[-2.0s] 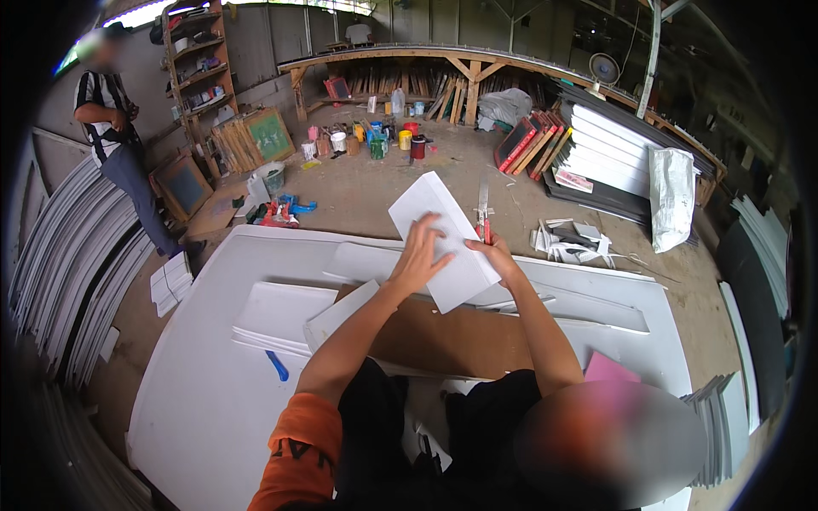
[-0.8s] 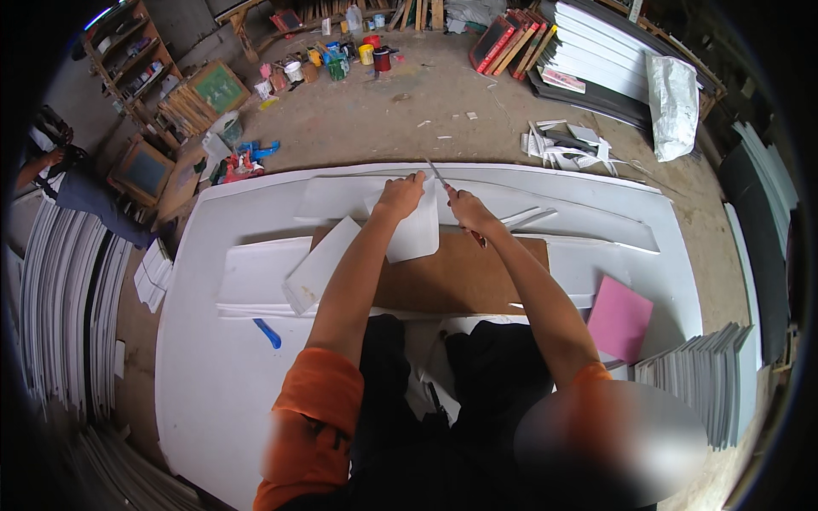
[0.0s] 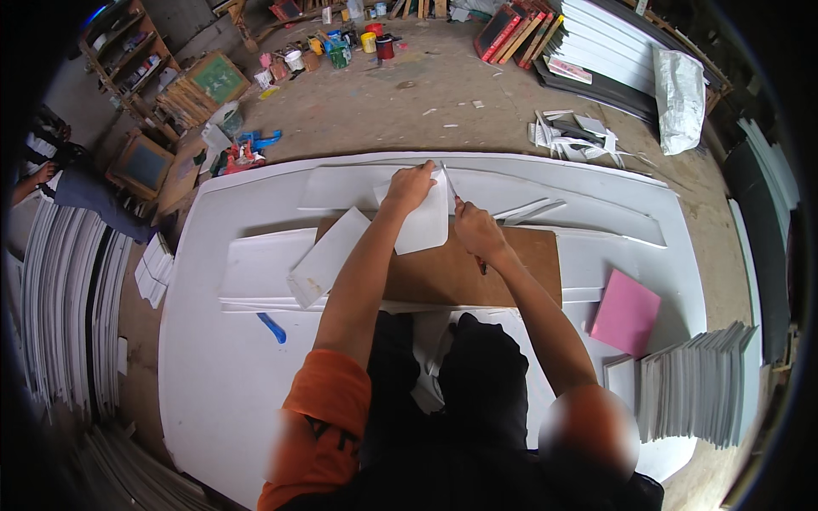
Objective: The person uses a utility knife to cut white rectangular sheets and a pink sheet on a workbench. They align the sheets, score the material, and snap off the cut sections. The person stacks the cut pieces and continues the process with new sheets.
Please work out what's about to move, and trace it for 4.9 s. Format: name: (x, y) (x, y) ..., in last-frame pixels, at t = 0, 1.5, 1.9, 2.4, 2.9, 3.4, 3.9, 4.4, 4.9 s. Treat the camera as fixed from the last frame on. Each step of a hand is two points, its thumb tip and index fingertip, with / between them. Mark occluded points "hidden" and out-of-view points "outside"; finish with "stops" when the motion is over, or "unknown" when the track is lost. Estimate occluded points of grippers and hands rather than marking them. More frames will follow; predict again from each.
red utility knife: (463, 215) (459, 216) (457, 220) (453, 216) (461, 230) (457, 227) (462, 232) (454, 235) (463, 233)
left hand: (435, 182)/(429, 168) (434, 184)/(429, 171) (433, 185)/(427, 170) (449, 183)/(438, 169) (449, 184)/(438, 174) (452, 186)/(440, 175) stops
right hand: (459, 201)/(463, 220) (451, 194)/(454, 220) (452, 201)/(452, 229) (447, 197)/(452, 224) (455, 209)/(457, 238) (452, 214)/(451, 233) (457, 219)/(456, 238) (453, 227)/(453, 242) (458, 227)/(457, 238)

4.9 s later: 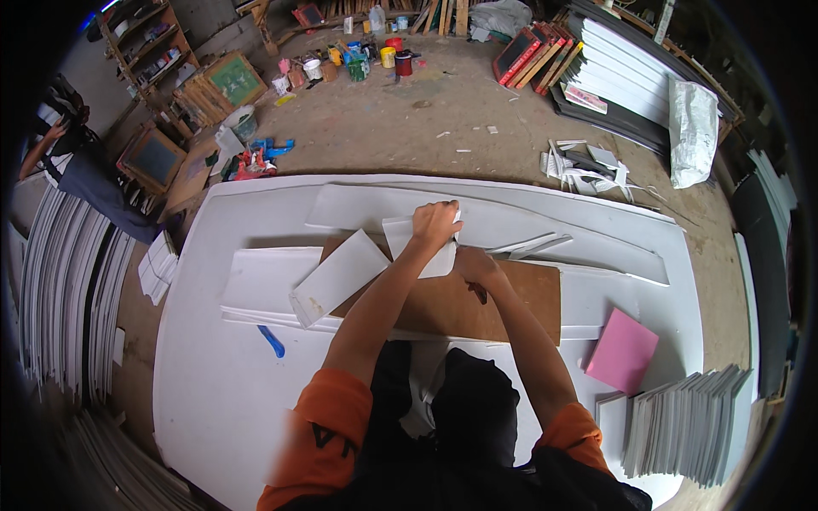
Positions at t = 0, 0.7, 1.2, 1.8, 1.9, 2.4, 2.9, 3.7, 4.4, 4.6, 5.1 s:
red utility knife: (468, 268) (460, 275) (466, 281) (459, 282) (462, 285) (462, 288) (456, 294) (493, 127) (485, 178) (482, 187) (484, 201)
white rectangular foam sheet: (422, 243) (420, 245) (422, 245) (419, 246) (420, 249) (418, 244) (418, 245) (452, 160) (442, 236) (440, 241) (430, 251)
left hand: (462, 225)/(452, 212) (460, 223)/(450, 214) (462, 223)/(452, 215) (460, 227)/(451, 220) (460, 228)/(451, 220) (459, 226)/(450, 220) (461, 225)/(451, 220) (402, 178)/(376, 161) (460, 199)/(442, 188) (454, 203)/(439, 194) (447, 207)/(442, 203)
right hand: (464, 262)/(462, 273) (457, 269)/(458, 281) (458, 269)/(462, 290) (454, 277)/(454, 288) (457, 271)/(459, 288) (456, 275)/(460, 297) (450, 284)/(455, 293) (485, 134)/(507, 117) (473, 180)/(497, 175) (471, 188)/(494, 185) (477, 200)/(498, 195)

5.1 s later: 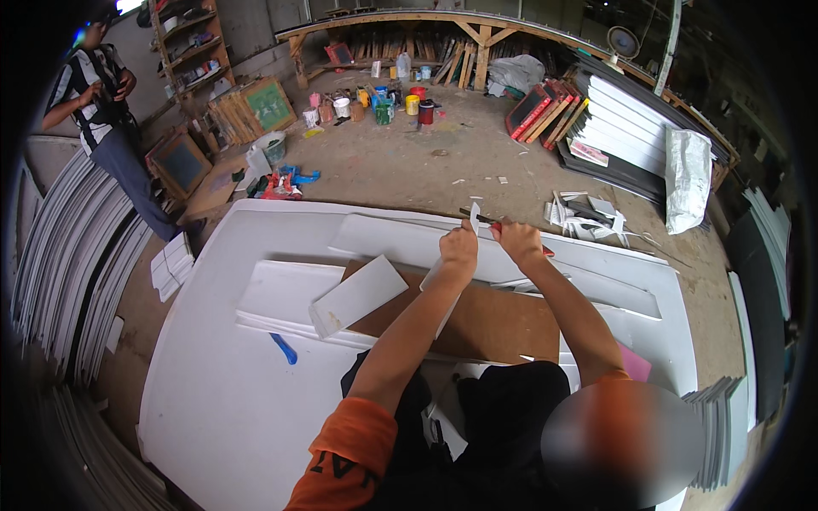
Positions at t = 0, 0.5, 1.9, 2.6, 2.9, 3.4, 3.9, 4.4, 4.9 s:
red utility knife: (500, 229) (496, 230) (489, 294) (490, 300) stops
white rectangular foam sheet: (450, 271) (446, 264) (454, 280) (474, 262) (518, 235) (622, 288) (602, 442) (614, 447) (614, 447)
left hand: (467, 234)/(463, 230) (460, 238)/(457, 234) (453, 272)/(433, 258) (448, 242)/(417, 238) (471, 192)/(478, 192) (570, 244)/(570, 224) (590, 408)/(603, 393) (600, 422)/(615, 408) (553, 290)/(559, 273)
right hand: (492, 230)/(510, 227) (486, 227)/(503, 226) (487, 307)/(500, 298) (493, 263)/(497, 252) (526, 261)/(517, 240) (663, 324)/(676, 314) (606, 474)/(617, 477) (606, 493)/(613, 495) (596, 303)/(593, 298)

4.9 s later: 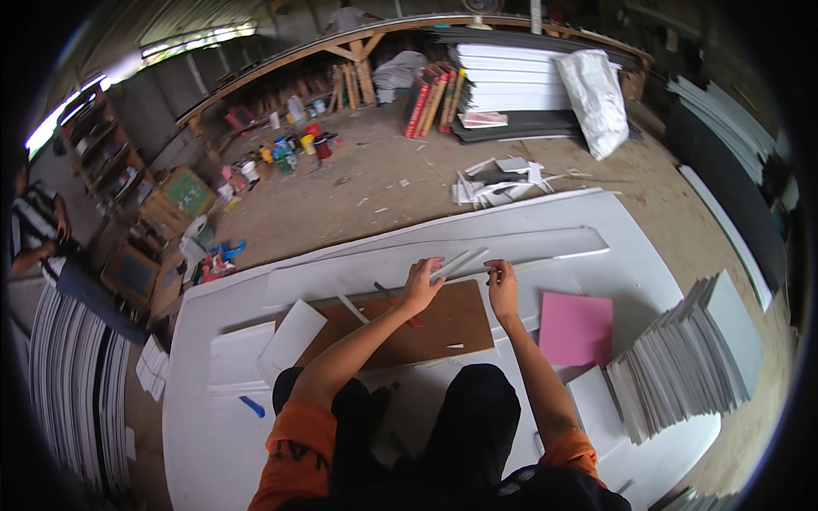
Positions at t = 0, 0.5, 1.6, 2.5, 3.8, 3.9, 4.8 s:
red utility knife: (399, 307) (399, 307) (399, 307) (399, 307) (395, 298) (393, 295) (370, 312)
white foam sheet with yellowish stain: (290, 341) (289, 344) (267, 286) (302, 320) (319, 325) (323, 319) (319, 332)
left hand: (439, 280)/(438, 261) (281, 356)/(275, 346) (227, 300)/(222, 300) (322, 305)/(315, 287) (340, 309)/(338, 294) (346, 302)/(343, 288) (347, 308)/(344, 294)
right hand: (491, 274)/(486, 269) (329, 314)/(333, 312) (302, 265)/(313, 243) (362, 280)/(360, 275) (391, 296)/(392, 300) (392, 293)/(392, 298) (371, 317)/(379, 316)

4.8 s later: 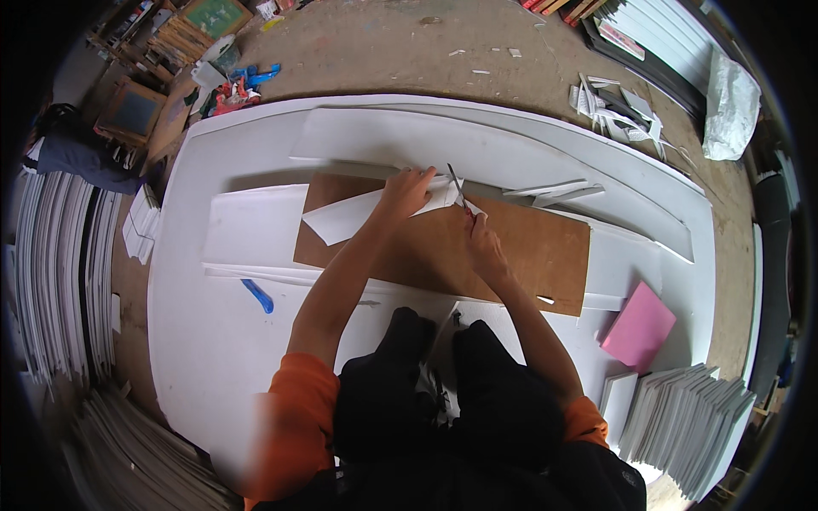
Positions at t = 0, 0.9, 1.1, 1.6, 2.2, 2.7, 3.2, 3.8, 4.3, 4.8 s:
red utility knife: (468, 215) (462, 222) (463, 222) (455, 213) (460, 227) (455, 222) (454, 222) (450, 217) (452, 227) (445, 219)
left hand: (429, 191)/(432, 171) (440, 189)/(432, 179) (440, 188)/(432, 179) (438, 190)/(433, 181) (439, 192)/(434, 180) (446, 195)/(435, 182) (447, 185)/(438, 174) (450, 192)/(441, 180) (444, 190)/(430, 175) (440, 197)/(433, 176)
right hand: (468, 222)/(477, 223) (459, 224)/(469, 231) (460, 223)/(471, 233) (452, 215)/(459, 216) (456, 223)/(464, 239) (445, 203)/(448, 222) (448, 212)/(451, 229) (440, 208)/(442, 218) (449, 220)/(451, 237) (441, 213)/(442, 226)

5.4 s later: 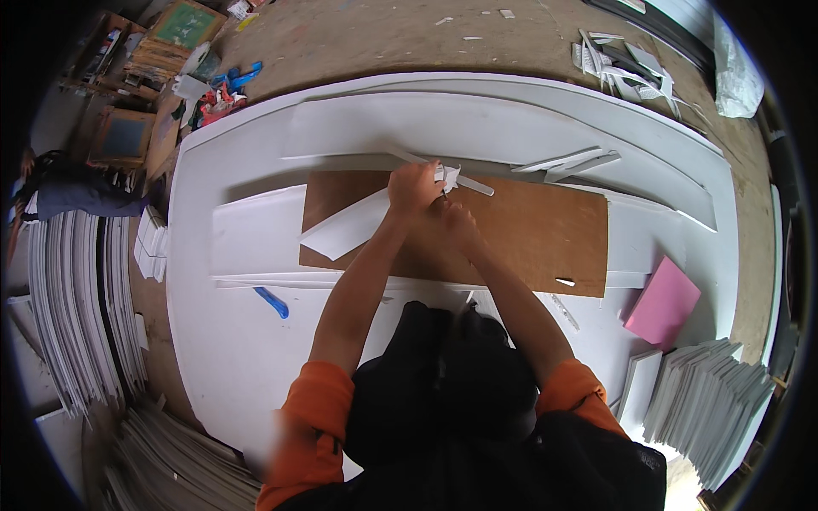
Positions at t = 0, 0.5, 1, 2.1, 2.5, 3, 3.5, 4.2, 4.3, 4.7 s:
red utility knife: (450, 210) (455, 227) (458, 231) (543, 58) (537, 99) (534, 128) (548, 75) (473, 155) (470, 153) (445, 158)
white foam sheet with yellowish stain: (372, 216) (371, 210) (369, 216) (410, 91) (423, 89) (369, 50) (417, 101) (363, 194) (365, 201) (357, 212)
short white foam strip: hidden hidden (453, 171) (571, 1) (543, 38) hidden hidden hidden hidden hidden
left hand: (445, 184)/(432, 162) (441, 182)/(433, 164) (448, 192)/(440, 174) (439, 151)/(368, 111) (386, 119)/(369, 110) (358, 158)/(344, 116) (381, 163)/(365, 130) (367, 163)/(361, 137) (365, 167)/(360, 144) (352, 171)/(347, 150)
right hand: (446, 202)/(453, 214) (454, 223)/(460, 225) (452, 227)/(463, 233) (511, 34)/(519, 32) (513, 82)/(513, 81) (515, 111)/(514, 121) (488, 71)/(494, 67) (447, 136)/(457, 139) (444, 141)/(456, 147) (431, 153)/(441, 159)

